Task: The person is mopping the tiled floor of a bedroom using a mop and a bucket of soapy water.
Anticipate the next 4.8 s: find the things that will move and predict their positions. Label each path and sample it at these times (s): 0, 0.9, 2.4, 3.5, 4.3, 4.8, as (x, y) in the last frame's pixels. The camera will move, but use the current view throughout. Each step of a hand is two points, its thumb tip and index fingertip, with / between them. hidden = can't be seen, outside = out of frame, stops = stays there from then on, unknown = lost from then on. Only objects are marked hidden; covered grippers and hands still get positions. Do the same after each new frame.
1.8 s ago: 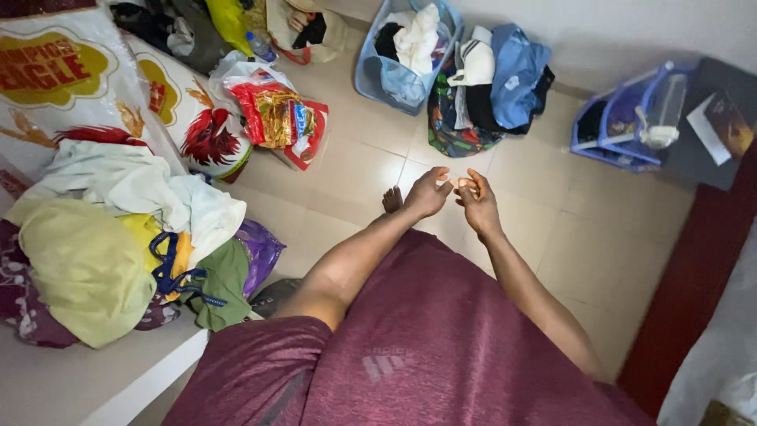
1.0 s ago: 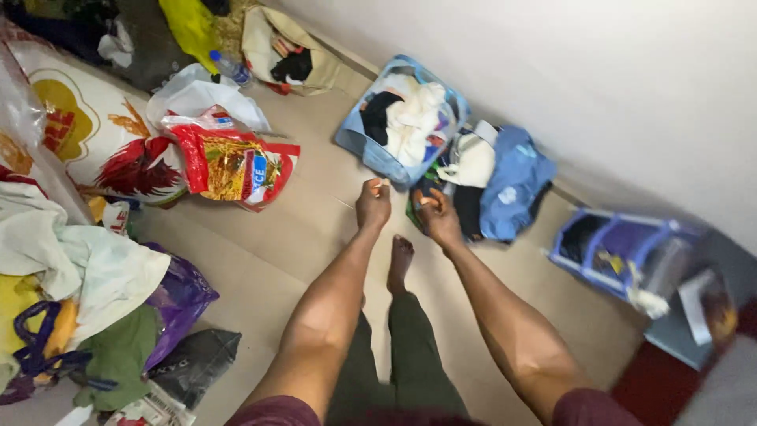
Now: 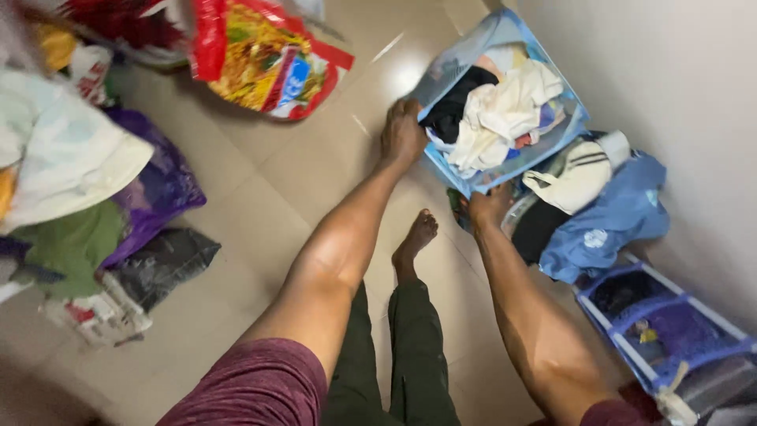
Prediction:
blue mesh laundry basket with clothes: (497, 104) (282, 188) (165, 173) stops
colourful patterned bag piled with clothes: (574, 204) (574, 204) (574, 204) (568, 215) (404, 188) (318, 170)
left hand: (415, 123)/(418, 109) (171, 182)/(174, 174) (429, 217)/(425, 205) (519, 176)/(511, 158) (343, 184)/(331, 175) (253, 183)/(254, 185)
right hand: (473, 192)/(497, 167) (241, 262)/(259, 236) (535, 291)/(539, 285) (577, 258)/(581, 251) (443, 215)/(459, 204) (356, 191)/(369, 171)

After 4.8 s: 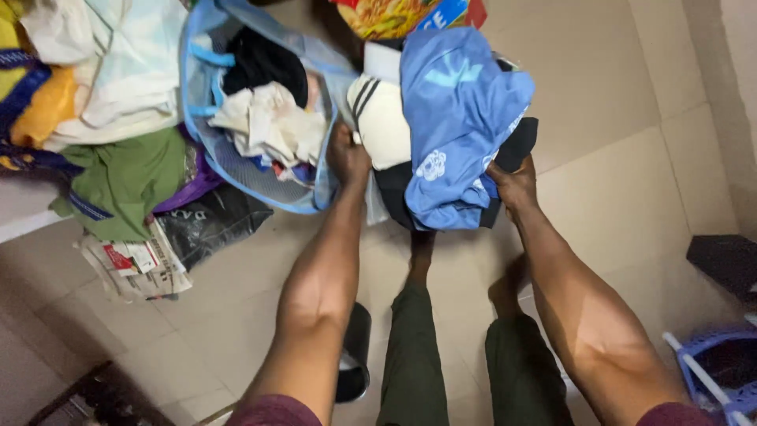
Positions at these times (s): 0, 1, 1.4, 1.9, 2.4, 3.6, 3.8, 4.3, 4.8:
colourful patterned bag piled with clothes: (440, 128) (413, 127) (442, 147) (441, 83) (448, 86) (473, 119) stops
small black paper bag: (725, 265) (725, 265) (725, 265) (725, 265) (725, 265) (713, 259) (698, 254) (681, 237) (585, 226)
left hand: (352, 133)/(353, 134) (357, 97)/(356, 97) (402, 93)/(400, 93) (374, 17)/(374, 7) (397, 95)/(385, 84) (618, 261)/(615, 250) (693, 244)/(680, 221) (661, 246)/(663, 222) (554, 240)/(557, 230)
right hand: (482, 163)/(501, 141) (440, 179)/(464, 172) (427, 213)/(448, 205) (446, 143)/(463, 149) (460, 164)/(493, 157) (694, 273)/(687, 273) (679, 271)/(674, 271) (658, 258)/(653, 256) (566, 248)/(568, 245)

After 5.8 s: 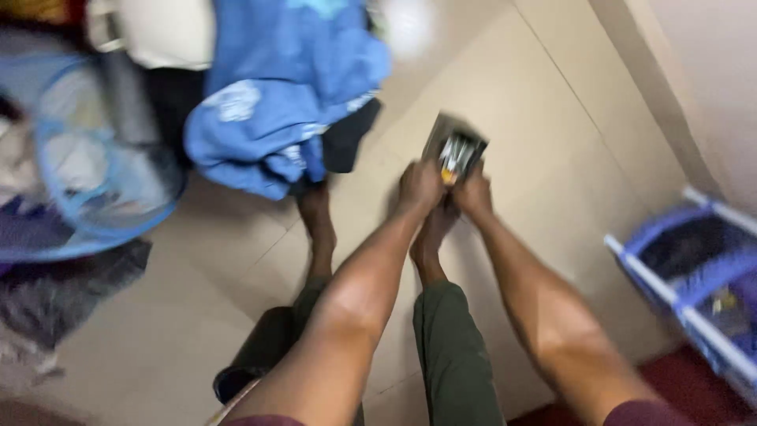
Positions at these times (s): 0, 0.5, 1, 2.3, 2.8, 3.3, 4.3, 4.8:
small black paper bag: (454, 148) (261, 212) (174, 156) (163, 152) stops
left hand: (437, 168)/(433, 167) (266, 224)/(267, 221) (188, 165)/(179, 151) outside unknown
right hand: (458, 173)/(476, 155) (294, 222)/(302, 197) (198, 185)/(212, 148) outside unknown

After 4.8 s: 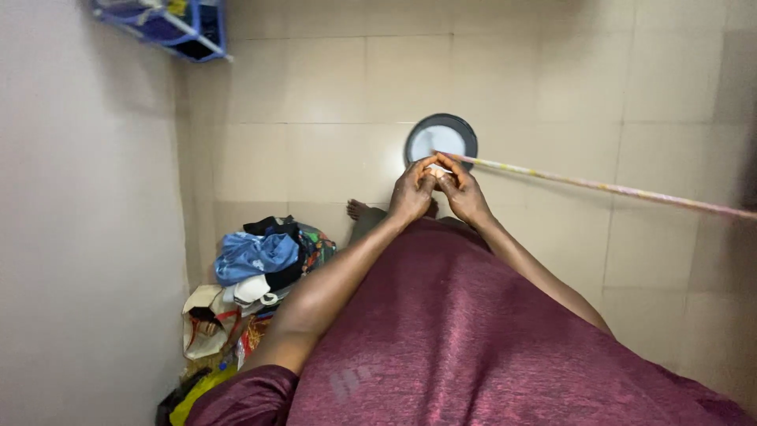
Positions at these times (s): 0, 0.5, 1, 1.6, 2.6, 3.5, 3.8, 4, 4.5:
mop with pink and yellow handle: (585, 185) (585, 185) (585, 185) (581, 194) (553, 162) (476, 127) (491, 95) (482, 101) (500, 85)
left hand: (431, 174)/(434, 157) (489, 186)/(494, 171) (559, 171)/(559, 157) (655, 155)/(642, 144) (671, 136)/(684, 115) (551, 52)/(539, 51) outside outside outside
right hand: (438, 174)/(437, 155) (497, 188)/(498, 172) (570, 183)/(566, 172) (667, 193)/(656, 195) (628, 141)/(625, 137) (520, 104)/(508, 100) (559, 47)/(543, 52) (552, 61)/(534, 66) (545, 60)/(528, 65)

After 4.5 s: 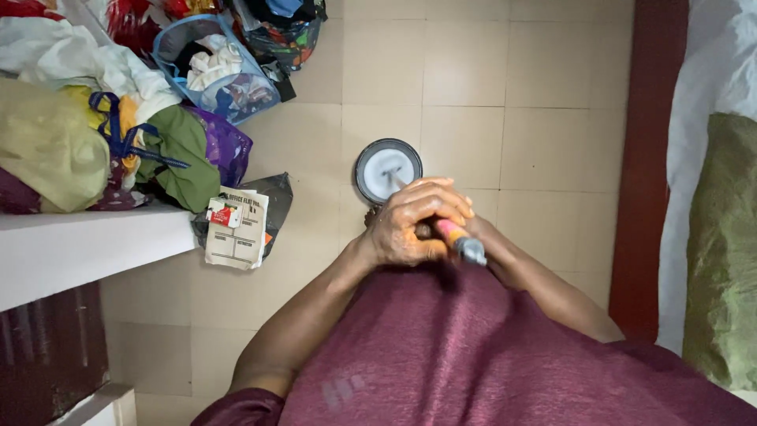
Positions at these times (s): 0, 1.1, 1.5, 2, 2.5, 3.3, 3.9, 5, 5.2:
mop with pink and yellow handle: (428, 213) (410, 153) (413, 176) (411, 204) (431, 224) (422, 273) (405, 295) (358, 311) (365, 314)
left hand: (455, 250)/(454, 219) (382, 123)/(395, 59) (391, 148)/(408, 92) (411, 184)/(431, 134) (451, 206)/(479, 179) (455, 260)/(480, 242) (418, 290)/(447, 278) (317, 313)/(355, 306) (331, 320)/(368, 316)
right hand: (420, 211)/(415, 193) (425, 108)/(406, 50) (432, 120)/(425, 68) (435, 181)/(425, 126) (465, 202)/(430, 173) (474, 252)/(437, 229) (427, 284)/(401, 260) (339, 308)/(321, 291) (357, 314)/(337, 296)

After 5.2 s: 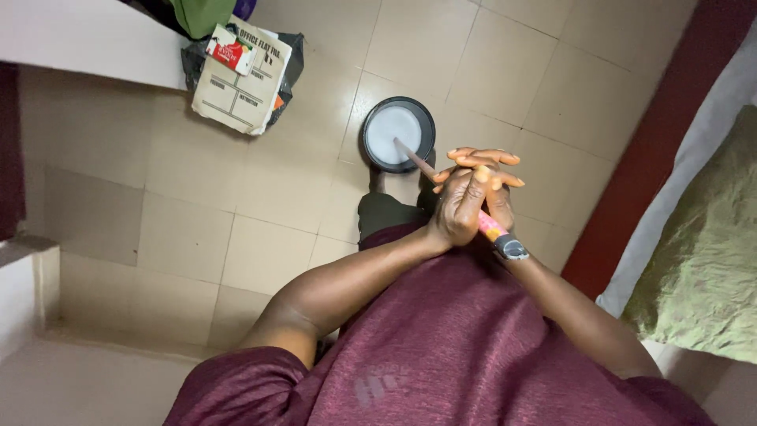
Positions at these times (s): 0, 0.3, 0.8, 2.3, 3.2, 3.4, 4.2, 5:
mop with pink and yellow handle: (455, 195) (477, 225) (519, 269) (464, 325) (386, 303) (394, 302) (399, 300) (348, 299)
left hand: (483, 174)/(517, 182) (499, 201)/(528, 205) (524, 242)/(545, 239) (442, 308)/(469, 290) (372, 282)/(388, 236) (376, 296)/(395, 243) (370, 354)/(401, 278) (317, 270)/(339, 222)
right hand: (491, 181)/(462, 159) (509, 201)/(475, 181) (539, 242)/(499, 223) (458, 303)/(423, 294) (386, 283)/(379, 234) (400, 258)/(383, 210) (409, 260)/(401, 223) (360, 302)/(337, 255)

